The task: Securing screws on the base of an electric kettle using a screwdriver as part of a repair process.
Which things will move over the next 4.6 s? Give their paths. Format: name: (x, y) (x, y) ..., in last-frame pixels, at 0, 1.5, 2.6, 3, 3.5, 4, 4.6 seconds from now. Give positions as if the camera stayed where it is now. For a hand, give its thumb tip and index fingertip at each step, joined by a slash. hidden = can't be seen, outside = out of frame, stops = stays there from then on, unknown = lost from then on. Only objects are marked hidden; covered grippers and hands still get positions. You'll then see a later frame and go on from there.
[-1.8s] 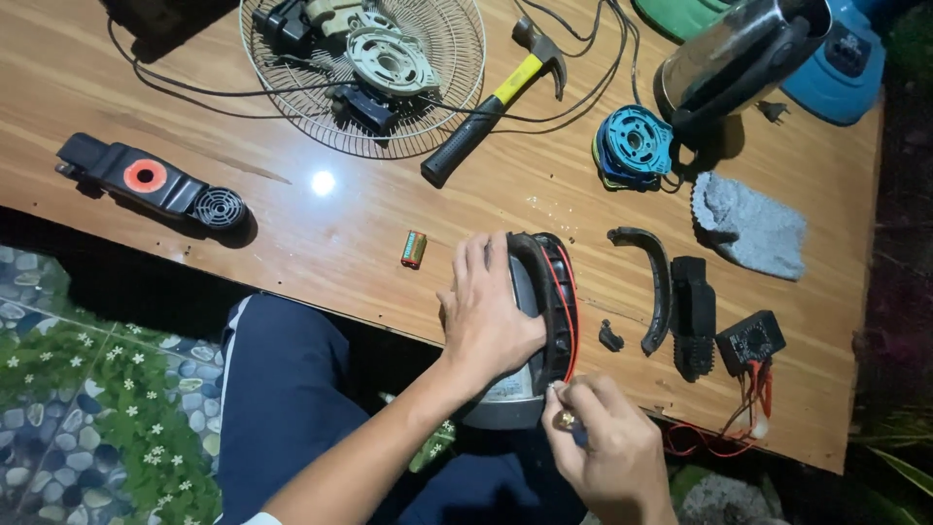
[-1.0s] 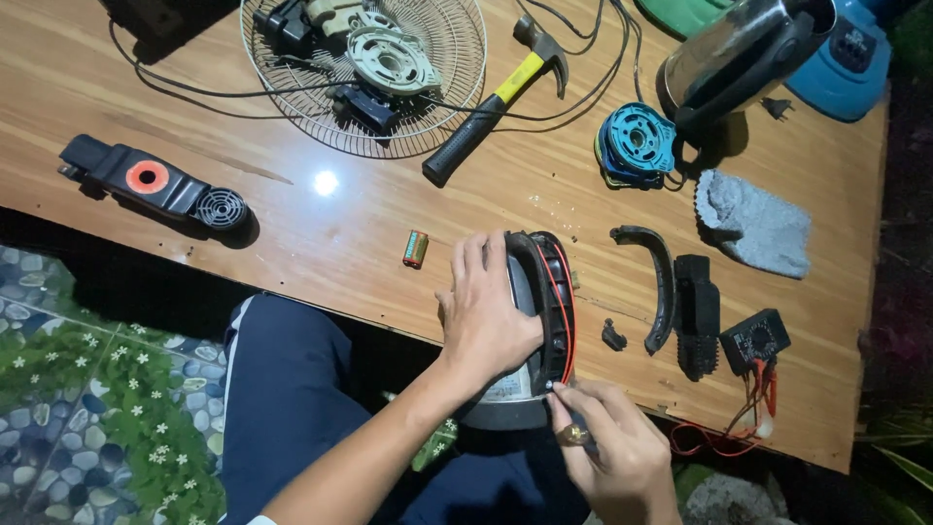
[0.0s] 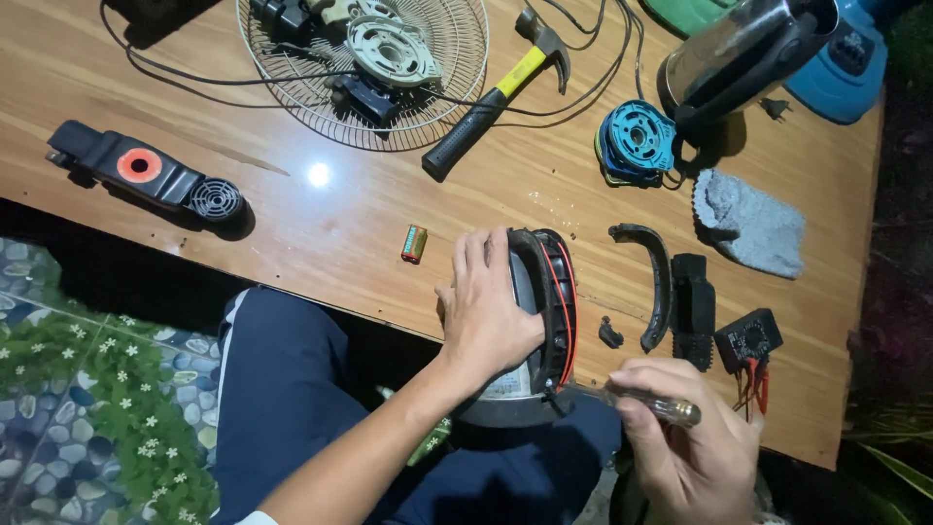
clear-handled screwdriver with brass cap: (634, 400) (603, 389) (624, 398) (625, 402) (621, 400) (620, 402) (613, 432)
right hand: (619, 403)/(622, 378) (585, 394)/(587, 371) (607, 412)/(613, 378) (602, 412)/(629, 381) (594, 407)/(615, 411) (593, 420)/(614, 424) (616, 458)/(616, 458)

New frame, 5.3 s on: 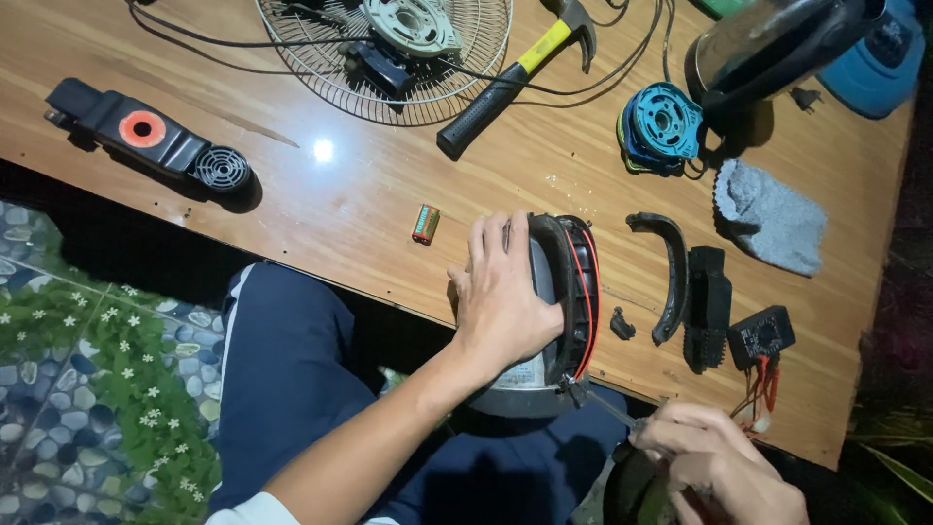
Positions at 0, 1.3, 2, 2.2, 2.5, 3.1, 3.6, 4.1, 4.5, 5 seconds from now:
clear-handled screwdriver with brass cap: (640, 427) (631, 426) (639, 429) (643, 432) (641, 432) (632, 431) (645, 414) (672, 399) (661, 398) (652, 399)
right hand: (645, 472)/(658, 496) (631, 479)/(626, 466) (640, 465)/(666, 454) (643, 459)/(676, 453) (636, 461)/(670, 453) (623, 437)/(608, 418) (591, 406)/(582, 366) (595, 409)/(582, 365) (587, 392)/(582, 361) (581, 391)/(584, 372)

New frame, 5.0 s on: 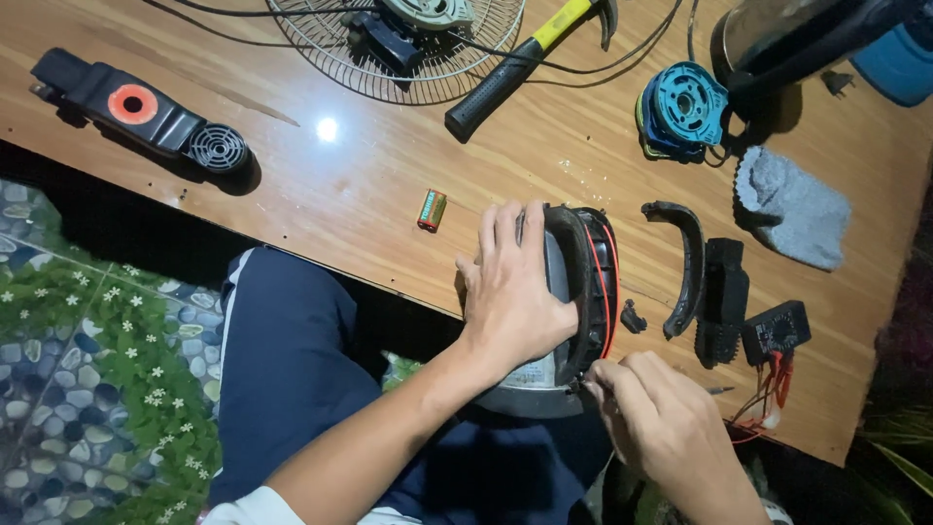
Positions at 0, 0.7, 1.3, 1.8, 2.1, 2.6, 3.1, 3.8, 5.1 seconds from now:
clear-handled screwdriver with brass cap: (668, 401) (609, 430) (611, 433) (610, 426) (623, 426) (641, 426) (633, 430) (612, 436) (631, 431)

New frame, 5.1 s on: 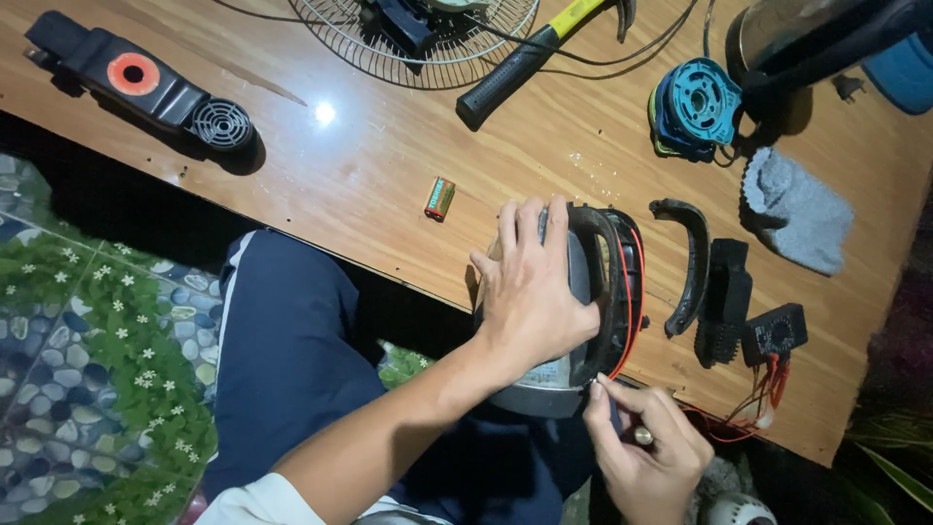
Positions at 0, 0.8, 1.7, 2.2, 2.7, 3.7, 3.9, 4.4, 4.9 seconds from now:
clear-handled screwdriver with brass cap: (639, 433) (617, 438) (637, 434) (626, 439) (640, 429) (625, 439) (622, 444) (613, 448) (603, 436)

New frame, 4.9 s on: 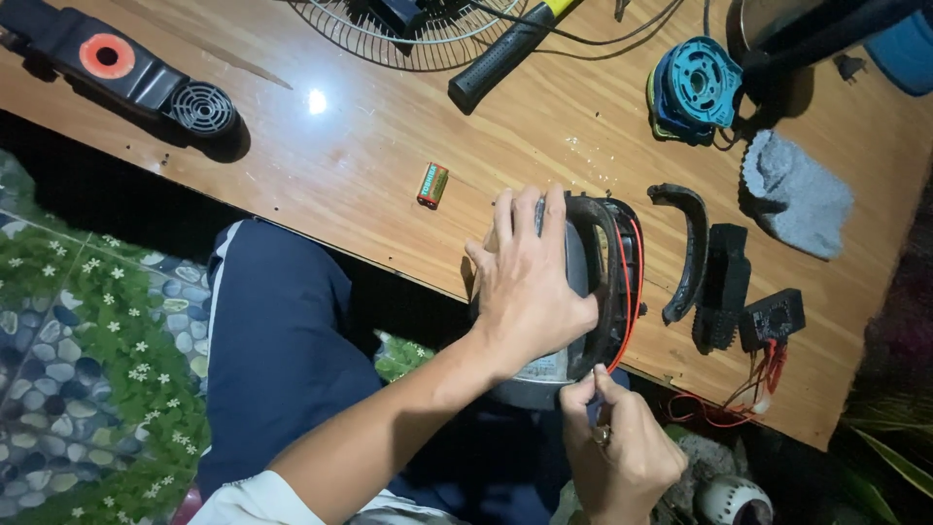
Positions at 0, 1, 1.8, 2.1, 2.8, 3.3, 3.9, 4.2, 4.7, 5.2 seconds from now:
clear-handled screwdriver with brass cap: (602, 432) (634, 427) (640, 427) (646, 410) (648, 427) (647, 431) (747, 494) (698, 488) (602, 477) (611, 475)
right hand: (599, 380)/(604, 381) (593, 389)/(605, 391) (600, 391)/(605, 378) (597, 394)/(613, 393) (595, 398)/(597, 378) (590, 404)/(596, 374) (755, 503)/(782, 521) unknown

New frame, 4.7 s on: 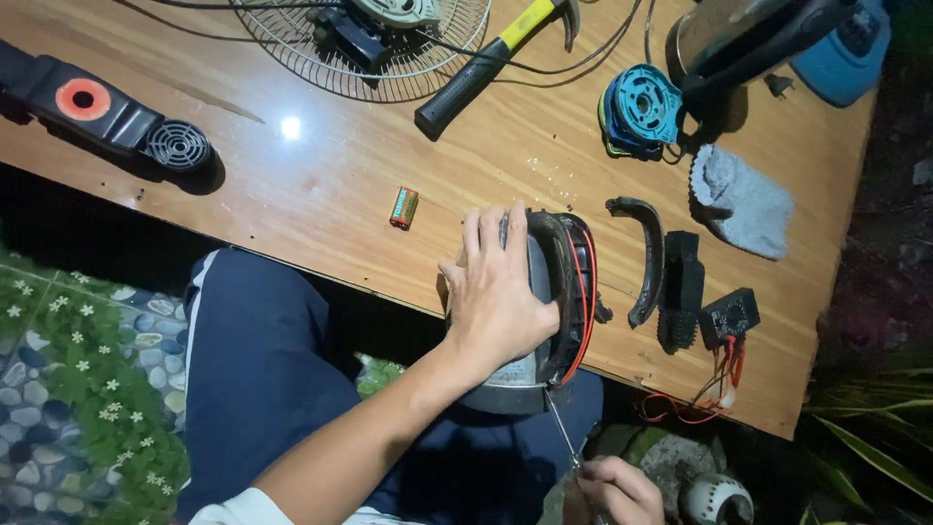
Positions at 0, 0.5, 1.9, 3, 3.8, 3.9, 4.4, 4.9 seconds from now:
clear-handled screwdriver with brass cap: (579, 467) (587, 464) (603, 446) (627, 411) (636, 399) (637, 400) (636, 398) (628, 387)
right hand: (567, 485)/(580, 497) (574, 484)/(590, 489) (595, 461)/(626, 455) (614, 417)/(652, 414) (639, 413)/(684, 418) (641, 415)/(684, 419) (633, 413)/(676, 410) (621, 399)/(662, 388)

